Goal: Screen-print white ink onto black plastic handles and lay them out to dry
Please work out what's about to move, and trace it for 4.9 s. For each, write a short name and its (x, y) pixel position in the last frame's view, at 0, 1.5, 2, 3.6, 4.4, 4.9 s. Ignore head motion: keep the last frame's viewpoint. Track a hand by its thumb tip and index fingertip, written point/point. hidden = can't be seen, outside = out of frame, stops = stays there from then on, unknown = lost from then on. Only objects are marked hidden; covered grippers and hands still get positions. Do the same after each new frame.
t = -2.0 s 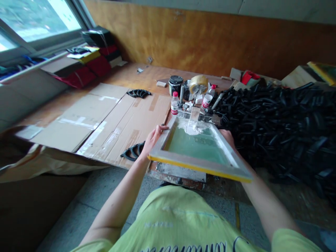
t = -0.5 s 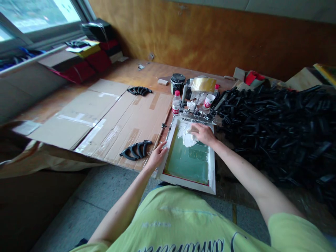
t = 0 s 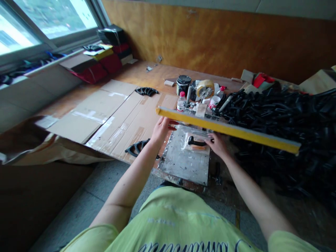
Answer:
screen-printing frame with green mesh: (215, 127) (207, 123) stops
bunch of black plastic handles: (138, 148) (135, 145) (134, 143) (141, 98) stops
black plastic handle: hidden hidden hidden hidden (235, 161) (194, 141)
left hand: (167, 112)/(176, 114) (129, 151)/(130, 160) (137, 152)/(136, 149) (144, 117)/(141, 113) (154, 146)/(152, 142) (166, 137)/(164, 134)

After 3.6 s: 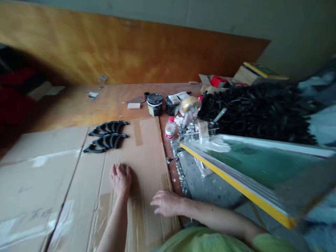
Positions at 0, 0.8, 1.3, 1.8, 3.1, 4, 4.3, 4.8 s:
screen-printing frame with green mesh: (257, 167) (257, 167) (257, 167) (253, 183) (248, 191) (228, 145) stops
small wooden squeegee: (203, 130) (203, 130) (203, 130) (203, 130) (219, 143) (235, 140) stops
black plastic handle: hidden (247, 160) (212, 165) hidden hidden hidden (162, 211) hidden
black plastic handle: hidden hidden hidden hidden hidden hidden (237, 152) (224, 153)
left hand: (129, 167)/(121, 164) (174, 201)/(166, 198) (192, 185)/(184, 181) (205, 183)/(200, 177) (205, 190)/(195, 179) unknown
right hand: (154, 215)/(152, 209) (244, 164)/(243, 160) (216, 165)/(210, 164) (235, 145)/(228, 142) (211, 140)/(207, 128) (236, 157)/(230, 153) (242, 151)/(236, 148) (235, 150)/(230, 150)

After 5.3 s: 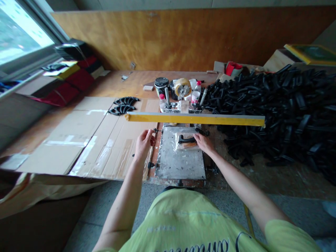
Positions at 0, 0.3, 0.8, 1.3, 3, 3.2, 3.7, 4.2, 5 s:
screen-printing frame with green mesh: (192, 119) (192, 119) (191, 126) (185, 153) (195, 122) (195, 122) (195, 122) (188, 144) (185, 152)
small wooden squeegee: (184, 107) (184, 107) (184, 107) (182, 120) (187, 109) (187, 109) (187, 109) (187, 109) (183, 140)
black plastic handle: (187, 140) (187, 141) (182, 141) hidden (168, 152) (143, 156) (139, 158) (131, 161) (131, 161)
left hand: (153, 128)/(155, 133) (151, 128)/(153, 131) (147, 116)/(157, 119) (163, 149)/(161, 143) (170, 152)/(174, 156) (146, 156)/(147, 161) unknown
right hand: (193, 134)/(193, 139) (208, 133)/(210, 135) (182, 145)/(180, 138) (187, 124)/(184, 118) (188, 151)/(182, 150) (210, 141)/(206, 143) (199, 139)/(197, 135) (203, 135)/(198, 132) (187, 143)/(186, 145)

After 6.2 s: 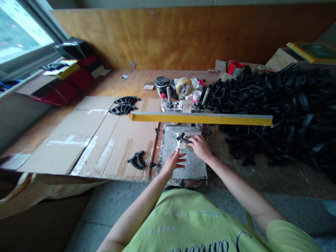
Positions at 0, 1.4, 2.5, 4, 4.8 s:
screen-printing frame with green mesh: (196, 118) (189, 148) (188, 153) (191, 120) (190, 147)
small wooden squeegee: (187, 106) (187, 106) (183, 126) (186, 109) (186, 109)
black plastic handle: (184, 139) (129, 163) stops
left hand: (179, 147)/(183, 149) (152, 134)/(161, 136) (163, 150)/(161, 144) (130, 165)/(130, 174) (152, 135)/(160, 133)
right hand: (187, 146)/(186, 145) (208, 128)/(204, 125) (183, 132)/(179, 125) (231, 137)/(233, 131) unknown

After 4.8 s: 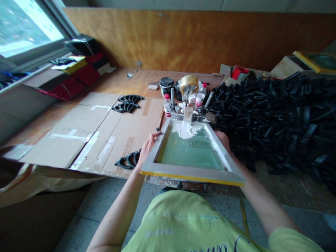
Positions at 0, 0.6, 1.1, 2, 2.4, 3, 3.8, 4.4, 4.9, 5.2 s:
screen-printing frame with green mesh: (190, 150) (186, 154) (187, 155) (201, 119) stops
small wooden squeegee: (188, 115) (187, 144) (188, 134) (188, 109) stops
black plastic handle: hidden hidden hidden (173, 151) (117, 172) (117, 168) hidden hidden hidden hidden
bunch of black plastic handles: hidden hidden hidden hidden hidden hidden (132, 160) (126, 157) (122, 156) (121, 156)
black plastic handle: hidden hidden hidden hidden (223, 145) (209, 139) (188, 142) stops
left hand: (154, 135)/(162, 133) (164, 150)/(163, 145) (164, 149)/(162, 144) (175, 151)/(180, 153) (117, 170)/(128, 172) (122, 167)/(125, 174) (118, 167)/(119, 173) (123, 164)/(124, 161) (119, 166)/(119, 164) (121, 167)/(120, 165)

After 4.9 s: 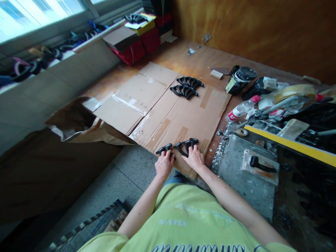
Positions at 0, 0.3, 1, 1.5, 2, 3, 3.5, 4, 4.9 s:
screen-printing frame with green mesh: (299, 146) (299, 146) (299, 146) (299, 146) (299, 146) (291, 154) (243, 174) (243, 173) (277, 153)
small wooden squeegee: (292, 130) (292, 130) (292, 130) (292, 130) (292, 130) (292, 130) (292, 130) (270, 175) (292, 132)
bunch of black plastic handles: (178, 147) (178, 147) (180, 140) (179, 134) (180, 100) (213, 115) stops
left hand: (174, 156)/(172, 152) (175, 158)/(172, 154) (178, 149)/(175, 142) (184, 144)/(180, 138) (185, 109)/(180, 102) (282, 140)/(273, 132) (243, 171)/(228, 154) (236, 168)/(228, 158) (288, 146)/(276, 139)
right hand: (184, 156)/(189, 150) (183, 154)/(189, 149) (184, 150)/(187, 147) (184, 146)/(186, 140) (181, 152)/(181, 145) (264, 185)/(259, 179) (291, 156)/(300, 144) (272, 174)/(267, 174) (322, 160)/(317, 155)

